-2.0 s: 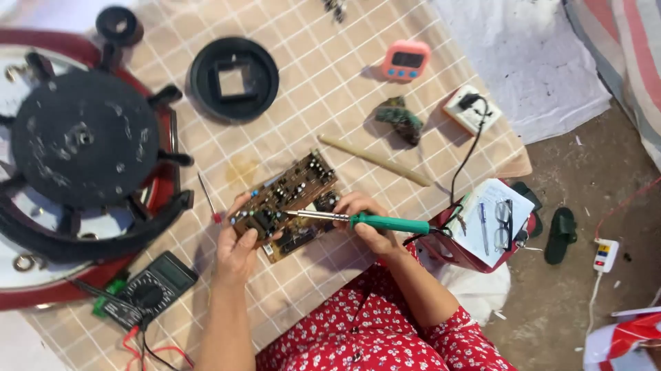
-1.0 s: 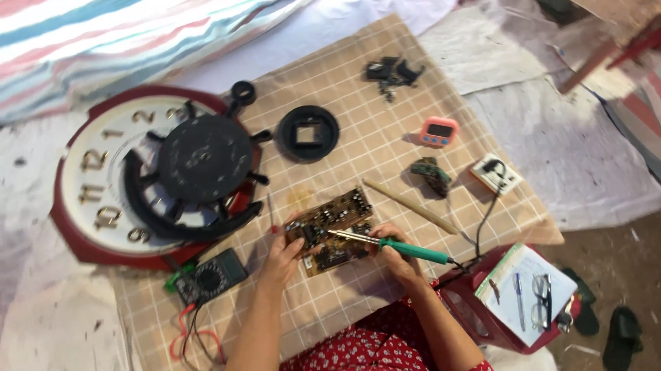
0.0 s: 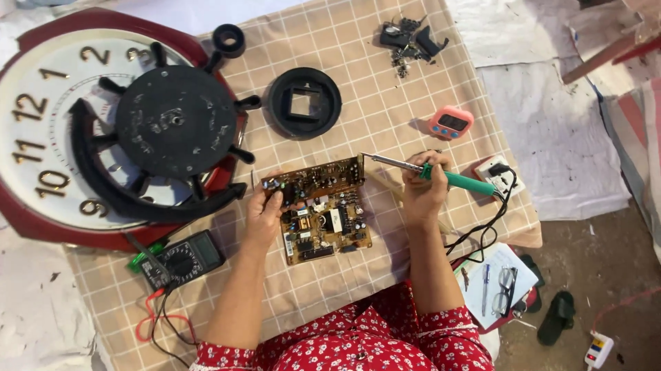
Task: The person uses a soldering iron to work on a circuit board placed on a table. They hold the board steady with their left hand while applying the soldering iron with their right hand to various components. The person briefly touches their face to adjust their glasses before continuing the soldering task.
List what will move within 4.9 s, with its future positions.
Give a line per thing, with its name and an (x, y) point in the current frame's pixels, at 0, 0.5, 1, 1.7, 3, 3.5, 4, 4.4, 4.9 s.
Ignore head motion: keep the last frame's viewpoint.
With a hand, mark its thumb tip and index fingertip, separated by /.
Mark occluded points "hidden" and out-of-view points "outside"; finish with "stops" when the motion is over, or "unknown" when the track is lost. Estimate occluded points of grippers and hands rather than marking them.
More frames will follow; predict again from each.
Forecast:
green-handled soldering iron: (432, 172) (424, 172) (413, 175) (419, 179) (425, 183) (424, 183) (429, 179) (426, 180) (424, 182)
left hand: (280, 193)/(279, 170) (274, 197)/(269, 176) (271, 192)/(266, 174) (263, 191)/(265, 179) (260, 189)/(262, 177) (260, 191)/(263, 184) stops
right hand: (440, 164)/(434, 165) (431, 164)/(426, 163) (416, 171)/(414, 169) (421, 176)/(419, 175) (432, 180)/(429, 179) (429, 179)/(425, 178) (436, 173)/(432, 174) (433, 175)/(429, 175) (430, 176)/(427, 176)

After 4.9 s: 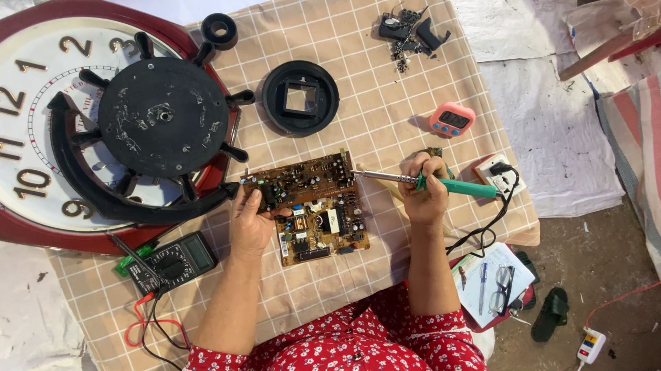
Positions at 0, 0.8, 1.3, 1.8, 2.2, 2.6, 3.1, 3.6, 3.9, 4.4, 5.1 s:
long dark brown circuit board: (299, 181) (295, 177) (296, 182) (297, 183) (296, 182) (300, 185) (300, 183) (299, 182) (300, 183) (299, 174) (308, 151)
left hand: (255, 194)/(257, 187) (258, 194)/(257, 179) (256, 196)/(259, 187) (257, 195)/(259, 182) (256, 193)/(259, 182) (256, 194)/(259, 185) (257, 192)/(260, 185) (257, 192)/(260, 186) (258, 192)/(261, 182) (270, 191)/(262, 167) (283, 181)/(256, 155)
right hand: (432, 177)/(429, 177) (414, 185)/(411, 183) (426, 180)/(422, 178) (424, 180)/(420, 177) (420, 181)/(415, 177) (430, 177)/(424, 175) (434, 176)/(429, 175) (434, 176)/(429, 175) (431, 176)/(427, 175) (425, 169)/(422, 171) (422, 168)/(419, 169)

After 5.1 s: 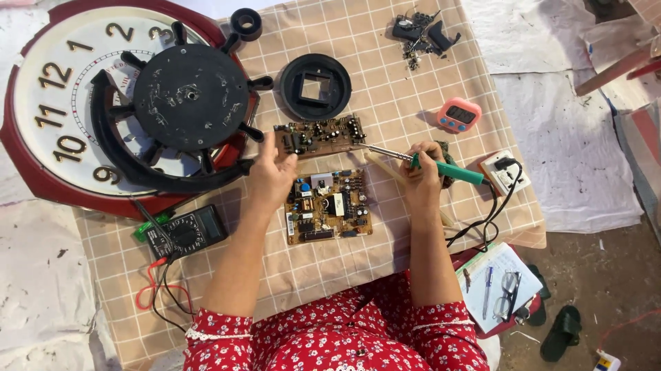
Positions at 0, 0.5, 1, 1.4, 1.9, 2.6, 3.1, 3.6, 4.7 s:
green-handled soldering iron: (421, 162) (417, 161) (410, 164) (411, 169) (415, 170) (426, 174) (415, 197) (412, 193) (425, 204)
left hand: (293, 157)/(270, 132) (401, 360)/(460, 354) unknown
right hand: (424, 152)/(422, 153) (413, 150)/(414, 152) (407, 156)/(408, 154) (405, 157)/(404, 161) (414, 154)/(409, 163) (420, 160)/(415, 170) (418, 200)/(423, 193) (415, 190)/(419, 189) (429, 201)/(429, 201)

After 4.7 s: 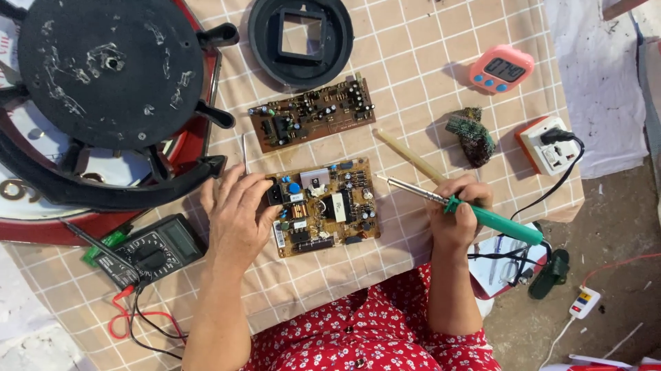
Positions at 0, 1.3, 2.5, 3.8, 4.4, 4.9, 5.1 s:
right hand: (467, 205)/(463, 201) (453, 203)/(453, 200) (456, 204)/(456, 201) (458, 208)/(458, 206) (453, 208)/(453, 206) (454, 208)/(454, 205) (459, 211)/(459, 208)

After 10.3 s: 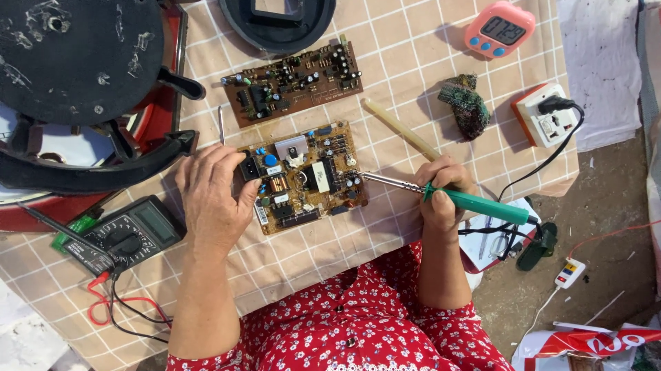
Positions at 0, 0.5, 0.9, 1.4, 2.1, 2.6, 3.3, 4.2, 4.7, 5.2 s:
green-handled soldering iron: (438, 194) (450, 193) (443, 193) (444, 196) (432, 220) (437, 221) (430, 230) (432, 234) (437, 234) (436, 230)
right hand: (440, 191)/(439, 186) (455, 191)/(452, 187) (446, 191)/(446, 187) (446, 196)/(446, 192) (429, 223)/(432, 217) (438, 225)/(438, 219) (430, 236)/(431, 227) (434, 241)/(434, 234) (440, 239)/(438, 232) (439, 238)/(437, 230)

